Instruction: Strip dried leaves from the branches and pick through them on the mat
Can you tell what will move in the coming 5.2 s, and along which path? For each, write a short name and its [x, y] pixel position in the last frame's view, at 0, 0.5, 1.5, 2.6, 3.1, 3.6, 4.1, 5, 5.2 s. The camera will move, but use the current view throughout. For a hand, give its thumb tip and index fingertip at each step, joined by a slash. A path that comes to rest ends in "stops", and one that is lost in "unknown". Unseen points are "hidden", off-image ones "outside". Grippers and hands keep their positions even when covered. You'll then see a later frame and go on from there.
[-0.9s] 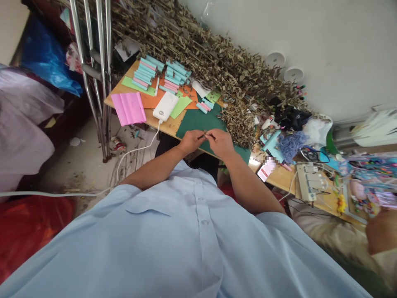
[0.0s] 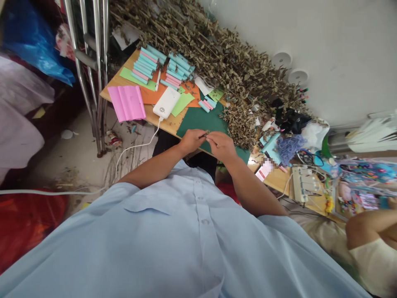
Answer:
left hand: [206, 137]/[206, 142] [208, 136]/[205, 140] [205, 136]/[205, 140] [209, 136]/[206, 140] [205, 136]/[206, 139] [206, 137]/[208, 139] [206, 137]/[208, 139] [208, 137]/[207, 135] [210, 128]/[207, 124]
right hand: [209, 138]/[204, 139] [207, 137]/[205, 139] [208, 138]/[204, 135] [209, 135]/[205, 131] [208, 140]/[203, 134] [207, 138]/[203, 138] [208, 139]/[205, 135] [213, 127]/[213, 134] [215, 135]/[217, 139]

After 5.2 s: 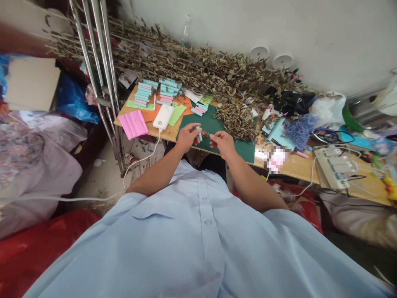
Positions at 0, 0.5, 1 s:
left hand: [203, 128]/[201, 126] [199, 120]/[198, 125] [208, 132]/[205, 131]
right hand: [209, 134]/[214, 137] [210, 137]/[211, 138] [201, 151]/[205, 125]

